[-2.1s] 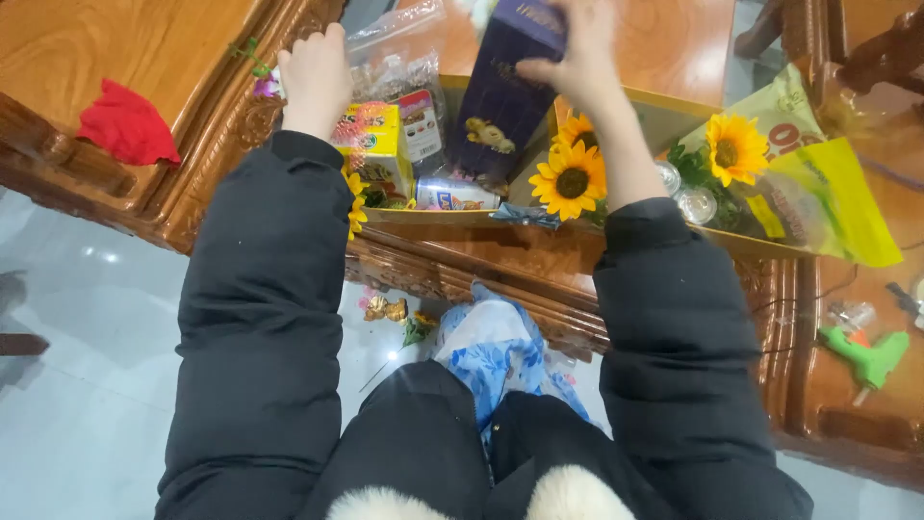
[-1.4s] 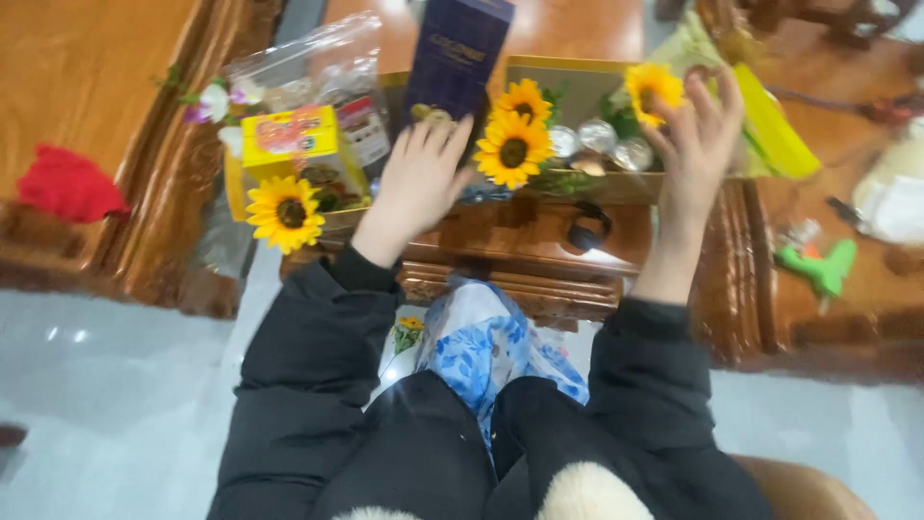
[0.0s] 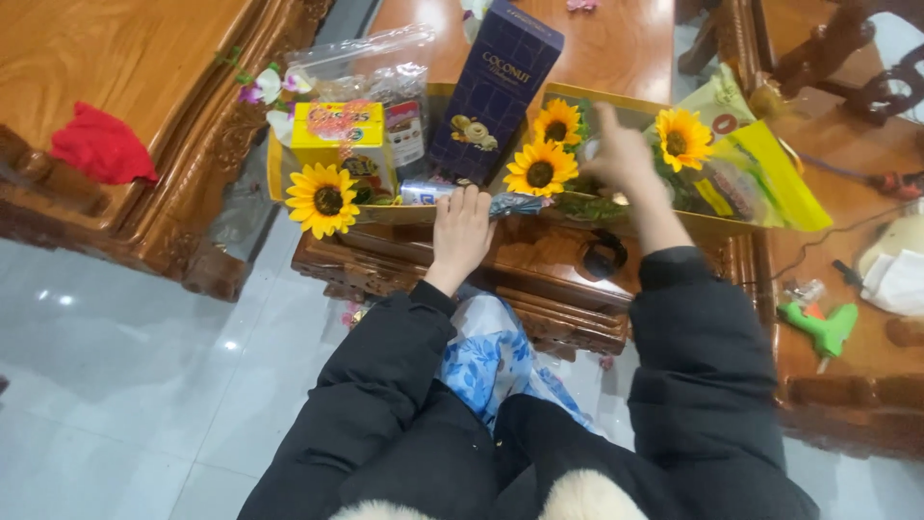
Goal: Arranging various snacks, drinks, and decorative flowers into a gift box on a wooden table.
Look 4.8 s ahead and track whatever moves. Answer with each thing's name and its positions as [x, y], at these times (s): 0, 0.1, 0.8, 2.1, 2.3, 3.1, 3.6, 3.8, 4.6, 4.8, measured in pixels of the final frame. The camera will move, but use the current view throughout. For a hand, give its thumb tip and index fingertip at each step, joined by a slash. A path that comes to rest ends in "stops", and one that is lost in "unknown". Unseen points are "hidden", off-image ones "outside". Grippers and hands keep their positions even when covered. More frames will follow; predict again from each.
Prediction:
dark blue coconut box: [495, 94] [495, 94] [495, 94] [495, 94] [495, 94] [495, 94] [495, 94] [495, 94] [537, 117] [508, 106]
silver drink can: [427, 194] [427, 194] [427, 194] hidden hidden [432, 171] [429, 184] [434, 186] [456, 167] [456, 167]
silver drink can: [593, 156] [598, 144] [427, 166] [512, 161] [517, 152] [498, 158] [462, 188] [467, 187] [498, 190] [498, 190]
left hand: [492, 223]/[483, 207] [490, 218]/[485, 202] [504, 235]/[486, 201] [468, 203]/[471, 196] [479, 197]/[486, 199] [427, 190]/[440, 151] [433, 199]/[433, 172] [440, 196]/[438, 181] [527, 132]/[525, 68] [499, 107]/[490, 41]
right hand: [585, 165]/[595, 107] [596, 156]/[609, 90] [439, 175]/[427, 133] [520, 171]/[516, 131] [526, 160]/[527, 120] [501, 178]/[496, 136] [467, 205]/[461, 175] [465, 203]/[463, 172] [638, 313]/[650, 283] [632, 312]/[641, 279]

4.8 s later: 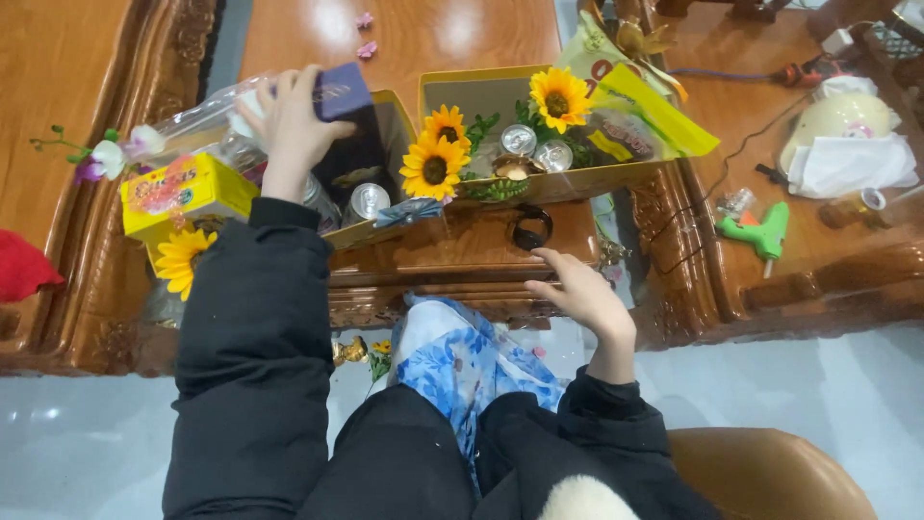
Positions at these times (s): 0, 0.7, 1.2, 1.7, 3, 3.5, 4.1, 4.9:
dark blue coconut box: [344, 127] [320, 140] [313, 137] [301, 127] [337, 130] [321, 131] [310, 117] [309, 113]
silver drink can: [553, 157] [540, 164] [558, 128] [358, 176] [397, 211] stops
silver drink can: [517, 142] [517, 142] [517, 142] [517, 142] [503, 154] [506, 151] [370, 160] [363, 177]
left hand: [351, 126]/[316, 65] [314, 141]/[277, 98] [307, 120]/[259, 86] [295, 120]/[250, 93] [314, 141]/[278, 110] [310, 134]/[271, 102] [299, 129]/[259, 95] [297, 123]/[259, 87]
right hand: [534, 288]/[539, 252] [540, 175]/[550, 141] [545, 152]/[552, 99] [356, 196]/[344, 138] [517, 152]/[520, 128] [513, 170]/[516, 127] [382, 181]/[384, 127] [383, 198]/[379, 154]

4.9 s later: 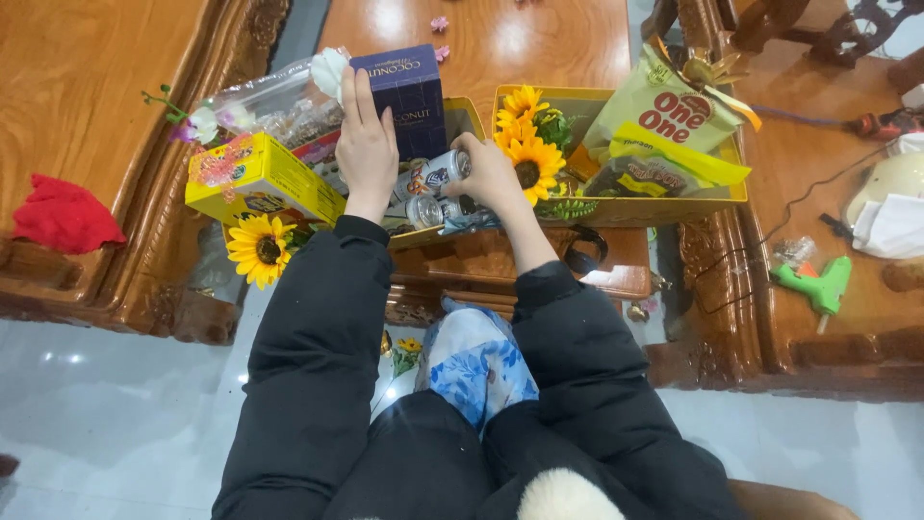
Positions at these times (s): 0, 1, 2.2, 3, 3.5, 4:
dark blue coconut box: [404, 104] [410, 103] [381, 100] stops
silver drink can: [437, 173] [429, 173] [409, 169] stops
artificial sunflower: [521, 110] [521, 110] [520, 114] [472, 81] [451, 114] [451, 114]
left hand: [385, 112]/[360, 72] [382, 116]/[365, 58] [428, 187]/[417, 147] [426, 184]/[411, 144] [424, 184]/[411, 138] [408, 205]/[390, 171]
right hand: [452, 197]/[456, 153] [422, 193]/[430, 141] [535, 134]/[526, 113] [475, 119]/[484, 86] [457, 155]/[445, 123] [406, 191]/[417, 147]

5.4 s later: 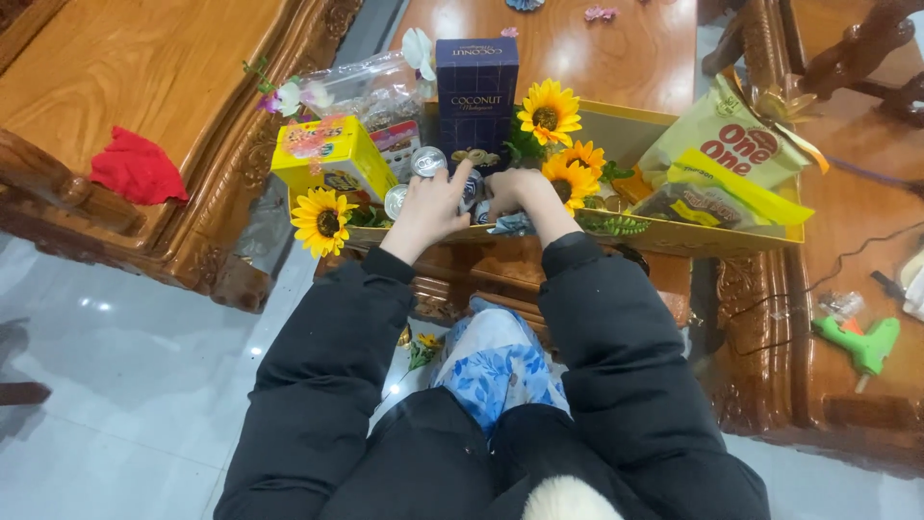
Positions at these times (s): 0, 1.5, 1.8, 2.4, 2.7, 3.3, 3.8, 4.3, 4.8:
silver drink can: [400, 201] [427, 196] [427, 193] [421, 203] [422, 205] [415, 208] stops
silver drink can: [488, 211] [455, 206] stops
silver drink can: [468, 188] [465, 124] [436, 130] [400, 114] [409, 109] [417, 112] stops
yellow-edged clear snack bag: [719, 195] [719, 195] [719, 195] [719, 195] [719, 195] [719, 195] [712, 204] [741, 142] [544, 84]
left hand: [463, 214]/[467, 161] [430, 206]/[419, 175] [436, 208]/[405, 153] [417, 195]/[396, 169] [417, 195]/[400, 166] [452, 211]/[434, 184] [509, 262]/[511, 228] [497, 261]/[490, 222] [502, 264]/[484, 221]
right hand: [491, 224]/[496, 207] [458, 127]/[472, 75] [430, 139]/[441, 83] [396, 121]/[400, 62] [404, 113]/[419, 69] [445, 116]/[475, 50] [746, 224]/[777, 199] [804, 130]/[813, 112] [646, 16]/outside

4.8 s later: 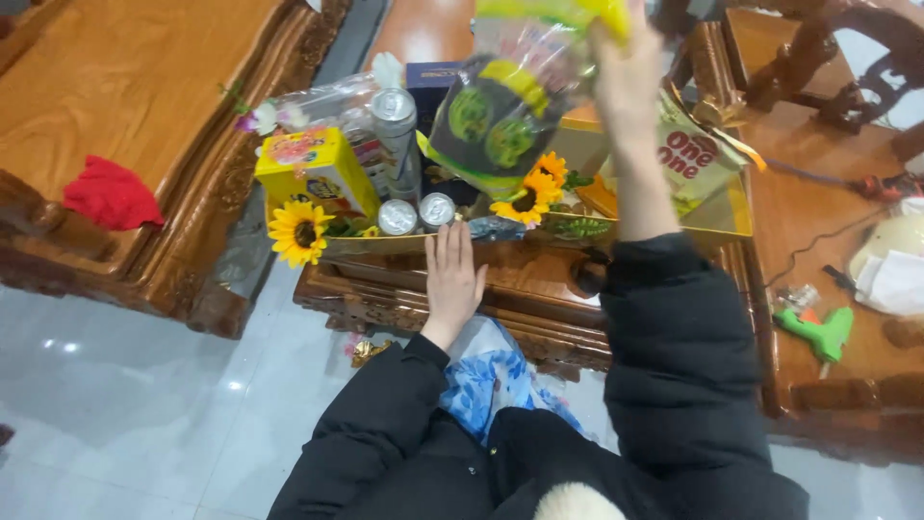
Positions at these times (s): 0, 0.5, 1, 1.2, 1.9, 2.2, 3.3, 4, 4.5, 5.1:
yellow-edged clear snack bag: [513, 94] [470, 146] [475, 155] [475, 155] [475, 155] [475, 155] [475, 155] [475, 155] [475, 155] [479, 167]
green One One rice cracker bag: [690, 152] [690, 152] [690, 152] [678, 162] [683, 135] [604, 213] [479, 136] [480, 130] [639, 299] [779, 168]
left hand: [485, 267]/[465, 226] [482, 267]/[468, 226] [476, 262]/[468, 225] [475, 262]/[467, 226] [479, 257]/[456, 217] [533, 323]/[468, 223] [420, 183]/[418, 136] [421, 170]/[395, 135] [553, 308]/[544, 262] [481, 154]/[496, 133]
right hand: [597, 31]/[588, 1] [504, 127]/[509, 118] [701, 137]/[717, 112] [716, 174]/[754, 136] [748, 125]/[761, 114] unknown

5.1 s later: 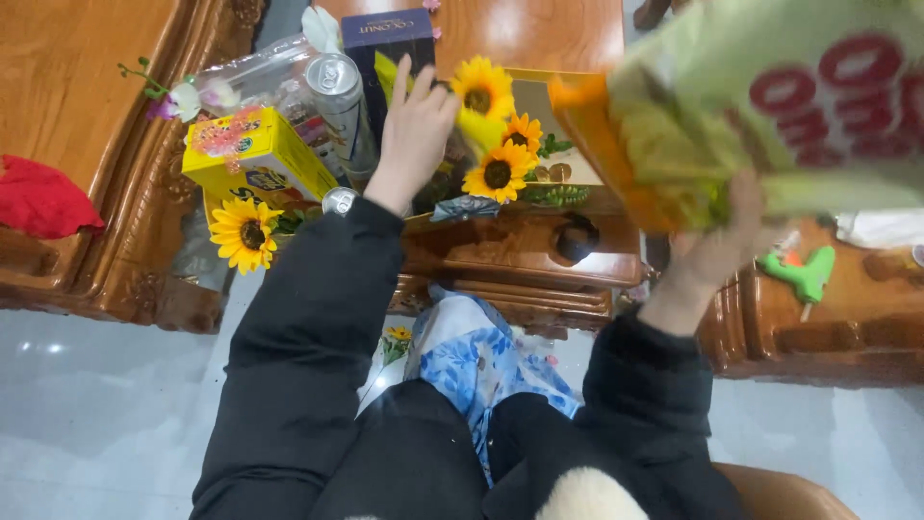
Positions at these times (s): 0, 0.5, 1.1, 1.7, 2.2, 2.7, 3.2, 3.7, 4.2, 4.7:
artificial sunflower: [479, 95] [479, 95] [479, 95] [479, 95] [517, 127] [725, 76] [463, 343] [235, 166] [334, 156] [334, 156]
yellow-edged clear snack bag: [440, 130] [435, 160] [442, 163] [430, 166] stops
green One One rice cracker bag: [758, 116] [429, 18] [431, 51] [437, 61] stops
left hand: [441, 116]/[455, 91] [442, 175]/[444, 164] [441, 173]/[443, 156] [442, 229]/[426, 209] [433, 231]/[420, 219] [426, 237]/[414, 207] [473, 365]/[479, 345] [288, 193]/[243, 161] [347, 208]/[313, 146] [354, 280]/[325, 248]
right hand: [731, 165]/[778, 124] [463, 19]/outside [441, 96]/[483, 53] [619, 225]/[625, 197] [554, 156]/[533, 114] [664, 87]/[725, 65] [476, 369]/[478, 307] [538, 307]/[560, 250] [593, 162]/[604, 134] [527, 173]/[536, 99]

